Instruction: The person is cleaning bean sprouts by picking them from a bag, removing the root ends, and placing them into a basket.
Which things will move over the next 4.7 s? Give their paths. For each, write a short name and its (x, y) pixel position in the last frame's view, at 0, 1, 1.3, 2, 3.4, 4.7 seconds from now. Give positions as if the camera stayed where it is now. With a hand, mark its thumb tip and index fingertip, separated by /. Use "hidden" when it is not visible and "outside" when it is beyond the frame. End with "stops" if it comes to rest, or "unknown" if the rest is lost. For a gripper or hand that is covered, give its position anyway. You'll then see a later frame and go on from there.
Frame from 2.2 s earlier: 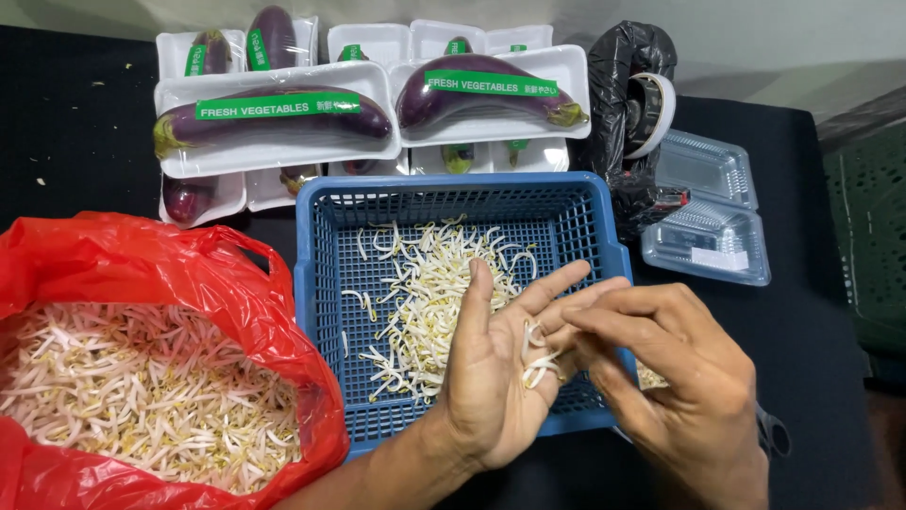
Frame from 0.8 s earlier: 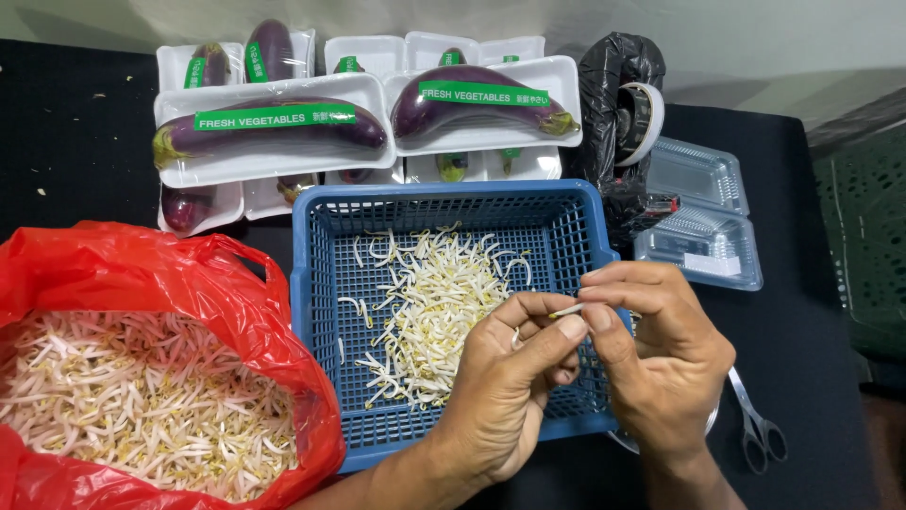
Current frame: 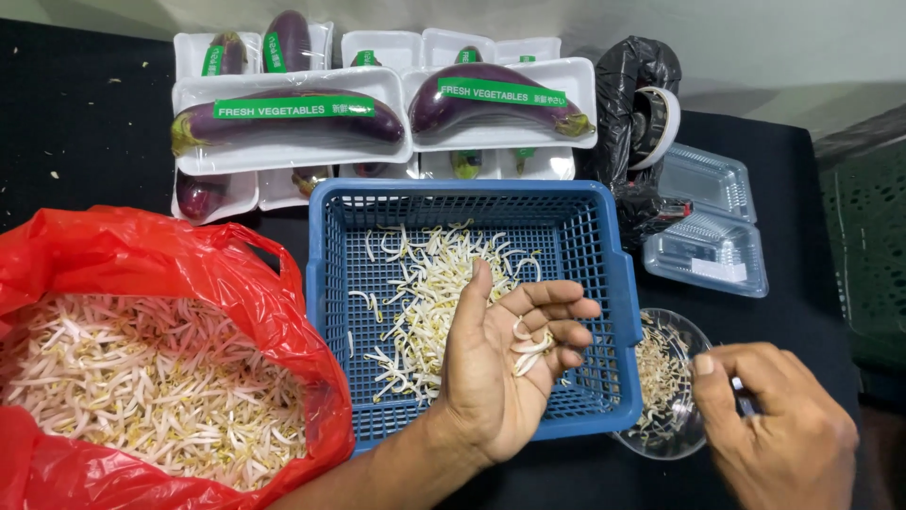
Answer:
small bunch of bean sprouts: (531, 348) (542, 358) (540, 362) (537, 371) (549, 355) (547, 347)
left hand: (478, 262)/(579, 292) (545, 298)/(588, 295) (594, 316)/(594, 320) (508, 286)/(588, 300) (563, 322)/(593, 307) (609, 332)/(607, 322)
right hand: (708, 354)/(700, 375) (601, 329)/(583, 307) (610, 312)/(609, 310) (701, 340)/(696, 362) (628, 334)/(616, 335) (621, 337)/(614, 338)

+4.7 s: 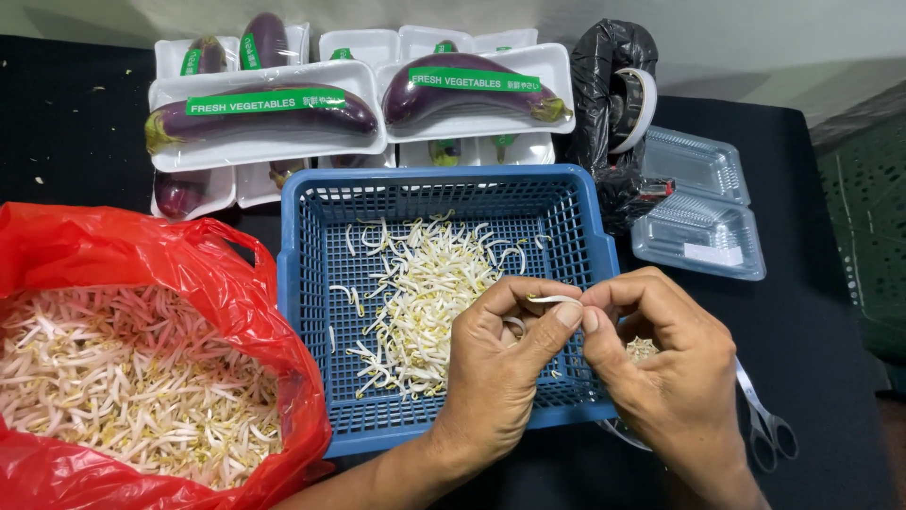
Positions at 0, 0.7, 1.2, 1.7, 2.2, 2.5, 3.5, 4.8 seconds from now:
small bunch of bean sprouts: (514, 326) (524, 341) (528, 358) hidden hidden hidden (520, 348) (621, 315)
curved white bean sprout: hidden (531, 326) (535, 335) (554, 312) (574, 288) (562, 296) hidden hidden
left hand: (575, 306)/(574, 297) (458, 255)/(570, 259) (482, 266)/(566, 262) (561, 290)/(574, 295) (559, 290)/(566, 297) (537, 280)/(573, 295) (443, 248)/(573, 246) (604, 330)/(622, 304)
right hand: (588, 310)/(582, 313) (702, 368)/(689, 341) (540, 344)/(545, 338) (563, 296)/(564, 287) (585, 295)/(590, 283) (587, 287)/(593, 287) (634, 376)/(630, 346) (641, 303)/(634, 309)

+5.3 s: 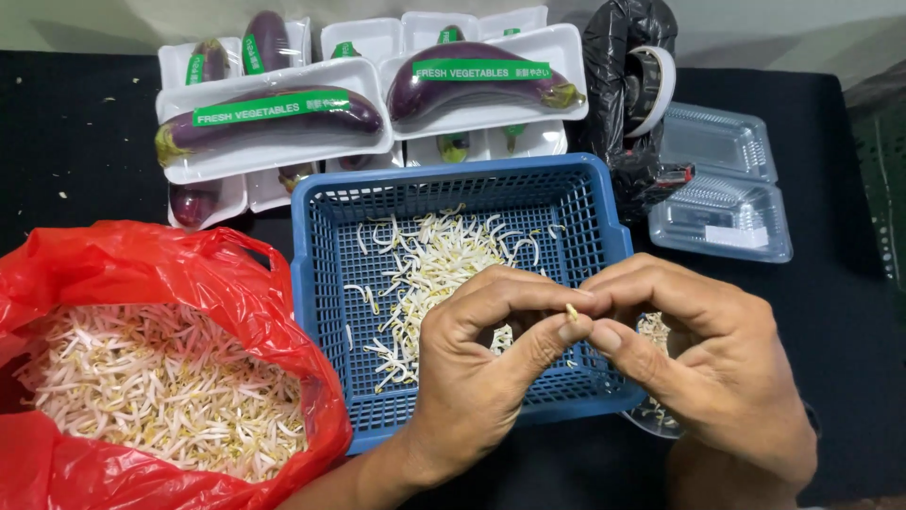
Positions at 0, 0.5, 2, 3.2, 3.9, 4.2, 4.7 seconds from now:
left hand: (587, 321)/(585, 305) (583, 327)/(576, 305) (488, 347)/(501, 319) (489, 353)/(505, 319) (503, 344)/(504, 321) (505, 345)/(504, 324) (492, 344)/(505, 321)
right hand: (596, 329)/(579, 314) (585, 318)/(582, 319) (590, 341)/(587, 356) (561, 300)/(572, 313) (560, 305)/(568, 313) (576, 304)/(569, 320) (707, 377)/(742, 390)

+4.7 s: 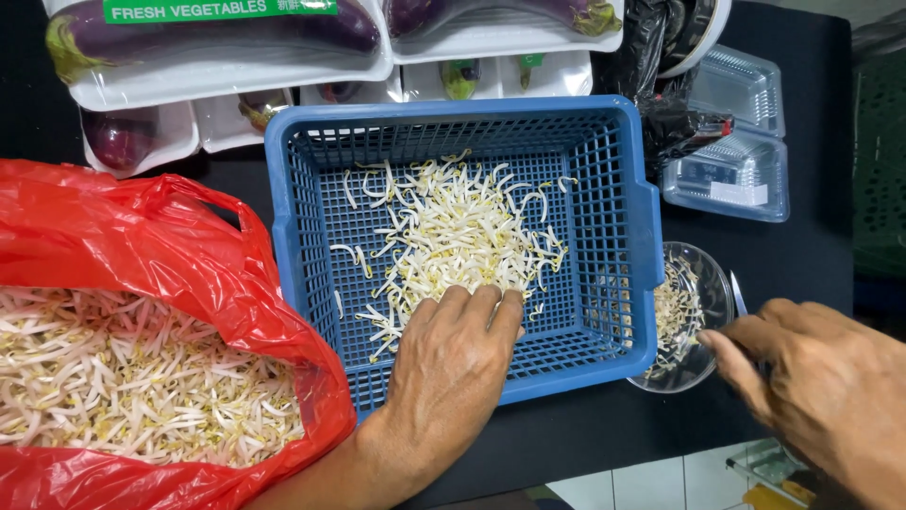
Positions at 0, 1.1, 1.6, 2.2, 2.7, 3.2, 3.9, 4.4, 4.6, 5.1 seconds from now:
handful of bean sprouts: hidden hidden hidden hidden hidden (138, 341) (135, 361) (113, 441) (143, 445) (391, 366)
left hand: (496, 318)/(511, 293) (512, 313)/(513, 294) (421, 403)/(441, 369) (177, 344)/(194, 334) (177, 341)/(189, 335) (136, 339)/(128, 307) (47, 328)/(102, 334) (17, 376)/outside (135, 380)/(137, 429) (348, 301)/(414, 310)
right hand: (707, 346)/(738, 359) (564, 290)/(562, 295) (628, 329)/(591, 285) (660, 260)/(649, 242) (624, 275)/(612, 245) (626, 256)/(618, 230) (605, 246)/(601, 226) (592, 279)/(581, 254) (546, 296)/(559, 308) (523, 318)/(552, 308)

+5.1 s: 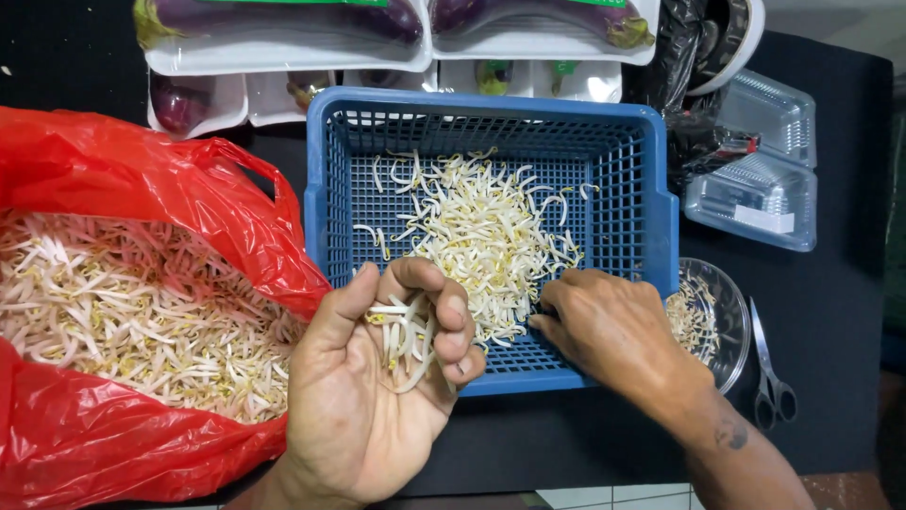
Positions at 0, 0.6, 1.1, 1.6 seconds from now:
handful of bean sprouts: (405, 334) (422, 316) (495, 247) (492, 228)
left hand: (371, 270)/(431, 284) (373, 246)/(460, 227) (453, 155)/(564, 130) (411, 128)/(561, 113)
right hand: (534, 323)/(563, 316) (570, 309)/(586, 307) (736, 340)/(727, 311) (605, 231)/(605, 213)

